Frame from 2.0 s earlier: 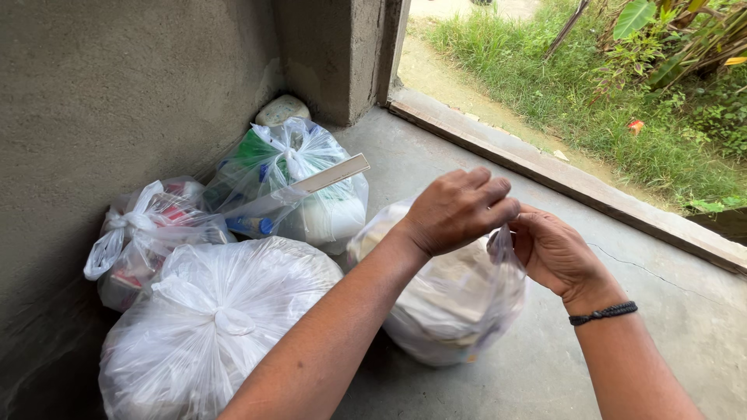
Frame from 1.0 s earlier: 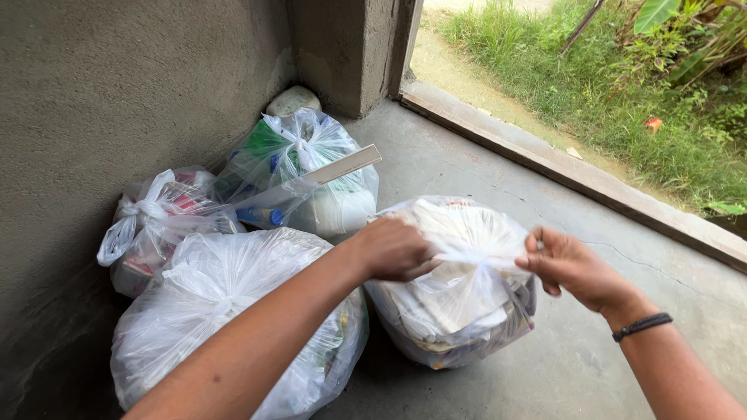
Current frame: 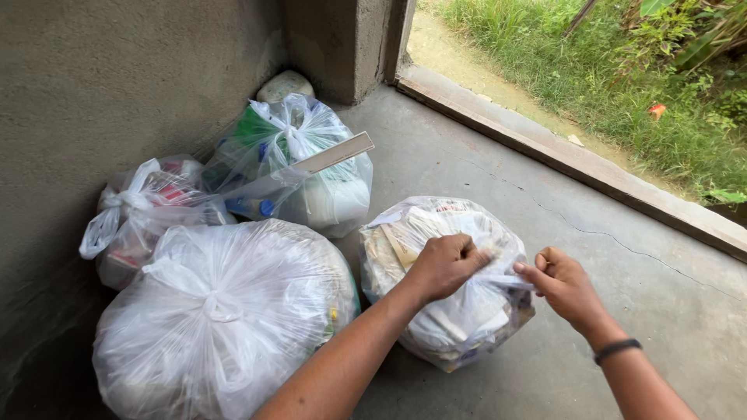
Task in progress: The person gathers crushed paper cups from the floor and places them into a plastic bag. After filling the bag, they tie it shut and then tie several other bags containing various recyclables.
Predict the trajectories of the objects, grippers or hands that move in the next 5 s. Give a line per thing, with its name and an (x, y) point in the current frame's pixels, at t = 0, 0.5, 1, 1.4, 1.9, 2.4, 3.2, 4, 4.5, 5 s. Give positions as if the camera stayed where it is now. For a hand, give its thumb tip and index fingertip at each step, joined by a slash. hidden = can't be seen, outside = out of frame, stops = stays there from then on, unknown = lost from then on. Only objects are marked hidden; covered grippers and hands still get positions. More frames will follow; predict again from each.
clear bag of paper and cardboard: (447, 283) (446, 276) (454, 281) (450, 281) (447, 281) (444, 279) (493, 302) (429, 291) (433, 299) (395, 318)
large white bag of trash: (224, 317) (224, 317) (224, 317) (224, 317) (224, 317) (224, 317) (224, 317) (210, 348) (205, 313) (457, 95)
left hand: (490, 255)/(470, 261) (490, 245)/(485, 253) (490, 235)/(489, 241) (489, 241)/(491, 238) (474, 242)/(479, 242) (455, 272)/(461, 271) (547, 236)/(524, 190) (486, 253)/(481, 238) (480, 266)/(477, 246) (463, 268)/(465, 261)
right hand: (520, 270)/(539, 276) (509, 221)/(500, 200) (510, 253)/(502, 247) (494, 231)/(475, 230) (483, 234)/(471, 233) (508, 224)/(502, 224) (543, 220)/(525, 209) (233, 265)/(195, 264) (267, 205)/(242, 203) (588, 31)/outside

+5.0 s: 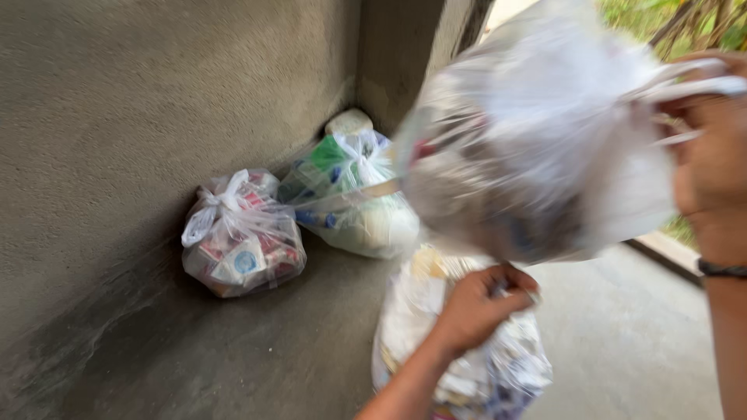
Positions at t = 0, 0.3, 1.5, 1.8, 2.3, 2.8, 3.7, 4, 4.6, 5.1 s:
clear bag of paper and cardboard: (458, 338) (420, 292) (397, 297) (399, 296) (397, 292) (401, 286) (405, 323) (404, 316) (396, 308) (395, 298)
large white bag of trash: (537, 146) (591, 220) (558, 275) (560, 278) (570, 271) (580, 272) (568, 275) (573, 281) (573, 285) (571, 291)
left hand: (526, 297)/(526, 291) (472, 185)/(475, 194) (544, 260)/(539, 242) (550, 247)/(546, 241) (541, 242)/(535, 247) (544, 262)/(534, 239) (550, 256)/(531, 218) (554, 257)/(561, 240) (547, 246)/(544, 246) (552, 253)/(552, 251)
right hand: (658, 103)/(634, 76) (661, 183)/(643, 161) (539, 248)/(524, 222) (543, 240)/(538, 229) (542, 277)/(540, 267) (538, 310)/(536, 300) (580, 246)/(569, 247) (571, 259)/(567, 238) (578, 245)/(579, 238) (579, 252)/(575, 232)

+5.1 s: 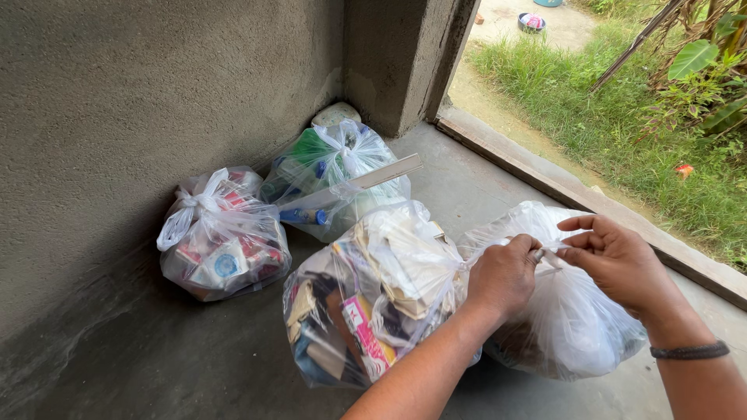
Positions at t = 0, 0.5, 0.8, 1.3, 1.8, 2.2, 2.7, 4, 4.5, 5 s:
clear bag of paper and cardboard: (376, 297) (376, 289) (377, 290) (376, 275) (373, 288) (372, 320) (356, 316) outside (18, 371) (37, 374)
large white bag of trash: (554, 292) (559, 294) (558, 301) (561, 311) (566, 302) (545, 279) (523, 263) (211, 344) (278, 290) (289, 285)
clear bag of green and blue plastic bottles: (336, 177) (336, 177) (336, 177) (336, 177) (336, 177) (336, 177) (336, 177) (336, 177) (336, 177) (321, 175)
left hand: (536, 252)/(537, 250) (541, 249)/(546, 242) (557, 256)/(561, 242) (556, 268)/(554, 256) (534, 253)/(518, 250) (504, 213)/(509, 225) (495, 212)/(479, 223) (118, 312)/(133, 288) (245, 226)/(256, 217) (249, 214)/(259, 210)
right hand: (563, 251)/(560, 231) (597, 235)/(597, 225) (595, 242)/(600, 231) (579, 244)/(577, 238) (552, 250)/(546, 238) (529, 243)/(519, 223) (493, 257)/(513, 231) (358, 172)/(376, 174) (346, 119)/(348, 117) (350, 117)/(353, 114)

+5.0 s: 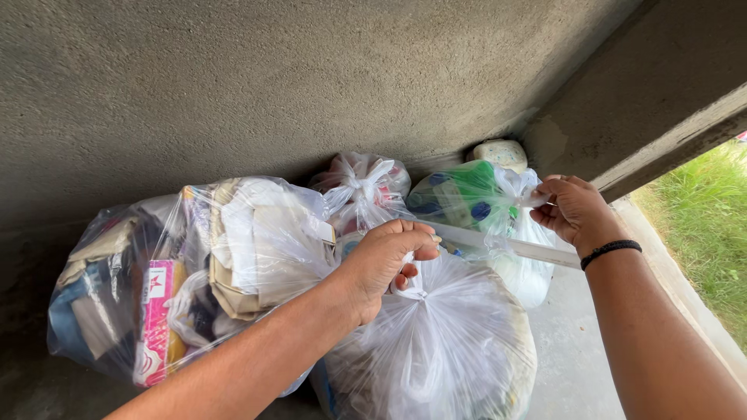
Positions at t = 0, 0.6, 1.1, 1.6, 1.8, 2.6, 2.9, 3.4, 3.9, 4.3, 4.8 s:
clear bag of paper and cardboard: (193, 283) (215, 286) (232, 285) (208, 297) (174, 311) outside outside outside outside outside (81, 285)
large white bag of trash: (426, 338) (442, 347) (451, 372) outside outside (235, 366) (268, 348) (280, 323) (276, 333) (279, 341) (348, 378)
clear bag of green and blue plastic bottles: (481, 224) (490, 223) (546, 216) (503, 228) (421, 204) (213, 147) (234, 140) (252, 130) (241, 127) (236, 141) (341, 176)
small clear bag of red and white cartons: (362, 194) (362, 194) (362, 194) (362, 194) (362, 194) (362, 194) (362, 194) (362, 194) (391, 235) (402, 208) (436, 266)
left hand: (432, 248)/(432, 241) (450, 227)/(451, 228) (482, 271)/(467, 243) (456, 292)/(458, 295) (409, 308)/(413, 292) (199, 217)/(188, 201) (213, 211)/(201, 197) (241, 207)/(232, 194) (237, 212)/(228, 198) (245, 222)/(240, 211) (326, 246)/(322, 235)
right hand: (541, 183)/(543, 181) (545, 197)/(553, 190) (594, 247)/(616, 236) (528, 300)/(532, 290) (450, 288)/(448, 282) (335, 226)/(320, 229) (411, 174)/(410, 162) (400, 173)/(419, 163) (379, 198)/(390, 185) (366, 223)/(363, 206) (461, 225)/(460, 214)

